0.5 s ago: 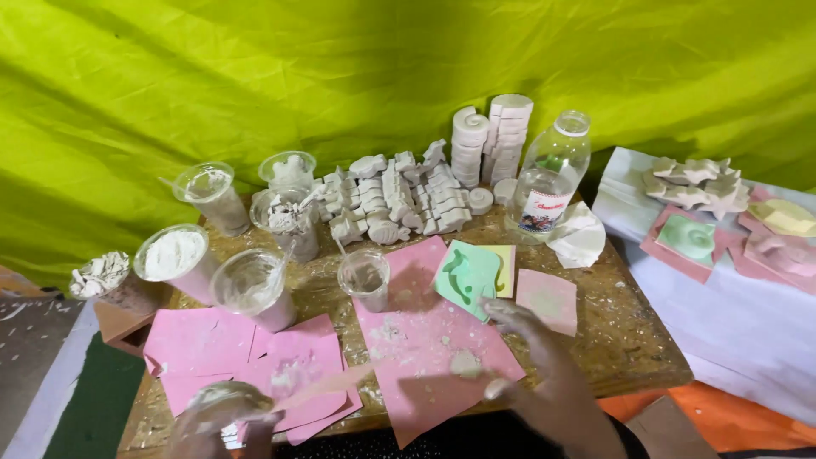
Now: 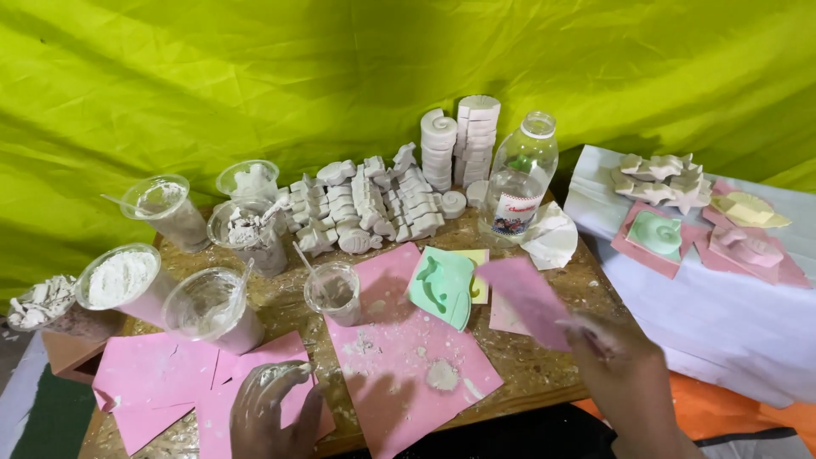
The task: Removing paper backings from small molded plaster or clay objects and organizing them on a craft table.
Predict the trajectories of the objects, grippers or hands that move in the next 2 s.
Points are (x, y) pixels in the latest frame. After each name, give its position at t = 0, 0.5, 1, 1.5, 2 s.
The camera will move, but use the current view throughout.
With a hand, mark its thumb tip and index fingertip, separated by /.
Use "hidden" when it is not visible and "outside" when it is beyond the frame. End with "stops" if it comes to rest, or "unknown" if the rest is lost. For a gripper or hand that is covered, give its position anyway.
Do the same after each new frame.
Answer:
small pink paper sheet: (527, 301) (575, 264) (519, 299) (523, 293) (626, 297)
pale pink star mold with plaster: (515, 310) (515, 310) (515, 310) (573, 299) (630, 287)
left hand: (322, 386)/(305, 374) (308, 371)/(298, 362) (304, 370)/(285, 355) (308, 371)/(289, 355) (300, 365)/(287, 350)
right hand: (579, 325)/(576, 315) (599, 297)/(592, 285) (506, 341)/(514, 303) (512, 320)/(506, 285) (666, 297)/(661, 279)

